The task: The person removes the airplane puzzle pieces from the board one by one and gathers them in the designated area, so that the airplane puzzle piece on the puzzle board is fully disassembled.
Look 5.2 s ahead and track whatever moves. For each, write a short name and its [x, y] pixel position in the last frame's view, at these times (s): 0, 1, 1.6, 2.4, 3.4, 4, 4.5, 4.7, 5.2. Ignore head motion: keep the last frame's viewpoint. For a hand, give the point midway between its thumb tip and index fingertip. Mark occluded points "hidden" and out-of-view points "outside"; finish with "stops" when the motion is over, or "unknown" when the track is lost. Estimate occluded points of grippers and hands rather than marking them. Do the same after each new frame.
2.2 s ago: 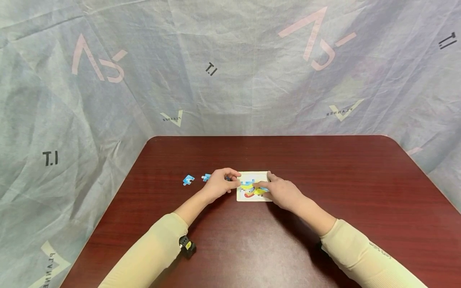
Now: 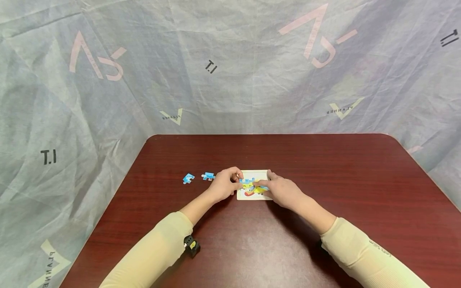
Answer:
blue and yellow edge puzzle piece: [247, 183] [245, 182] [233, 185] [215, 188] [193, 192] [185, 190] stops
left hand: [245, 182] [243, 180] [233, 181] [214, 184] [193, 188] [184, 186] [184, 184] [183, 183] [189, 180]

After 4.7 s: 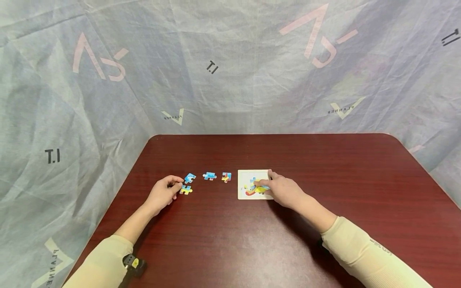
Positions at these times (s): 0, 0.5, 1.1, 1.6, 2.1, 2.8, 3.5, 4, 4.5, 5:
left hand: [185, 183] [190, 180] [202, 179] [213, 179] [223, 180] [239, 181] [251, 181] [255, 184] stops

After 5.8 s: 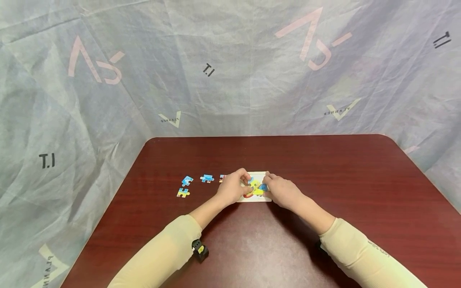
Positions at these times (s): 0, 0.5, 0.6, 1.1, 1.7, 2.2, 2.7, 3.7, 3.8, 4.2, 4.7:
yellow centre puzzle piece: [254, 185] [254, 183] [253, 184] [247, 185] [236, 186] [229, 187] [220, 187] [209, 190] [208, 190] stops
left hand: [254, 184] [254, 181] [252, 181] [246, 181] [236, 182] [228, 184] [220, 186] [210, 187] [208, 186] [205, 186] [204, 185]

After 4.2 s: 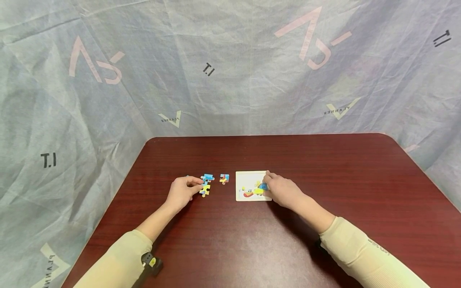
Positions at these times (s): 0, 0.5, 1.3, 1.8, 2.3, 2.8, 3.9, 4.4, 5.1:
left hand: [206, 185] [205, 184] [212, 185] [224, 186] [237, 186] [247, 185] [259, 185] stops

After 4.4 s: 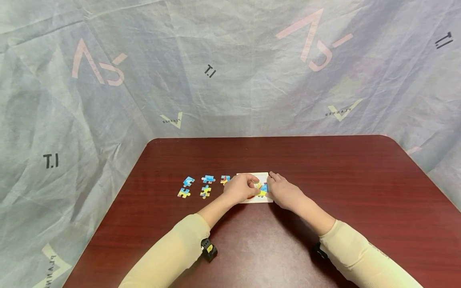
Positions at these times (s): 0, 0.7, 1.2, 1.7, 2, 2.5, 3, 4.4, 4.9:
blue puzzle piece with yellow tab: [264, 187] [263, 187] [263, 187] [263, 186] [261, 184] [253, 184] [241, 186] [225, 192] [224, 193]
left hand: [263, 187] [263, 187] [262, 184] [262, 183] [259, 182] [251, 182] [240, 185] [224, 189] [224, 188]

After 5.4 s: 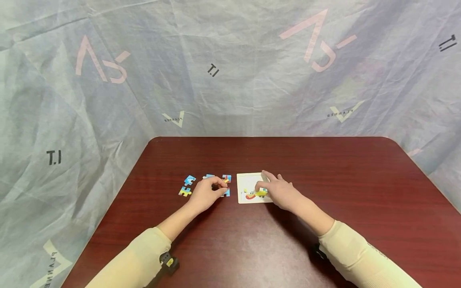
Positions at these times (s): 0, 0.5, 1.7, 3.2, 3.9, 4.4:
white and red corner puzzle piece: [246, 195] [246, 195] [246, 195] [246, 195] [237, 194] [225, 195]
left hand: [229, 188] [239, 189] [249, 194] [248, 191] [240, 189] [227, 190]

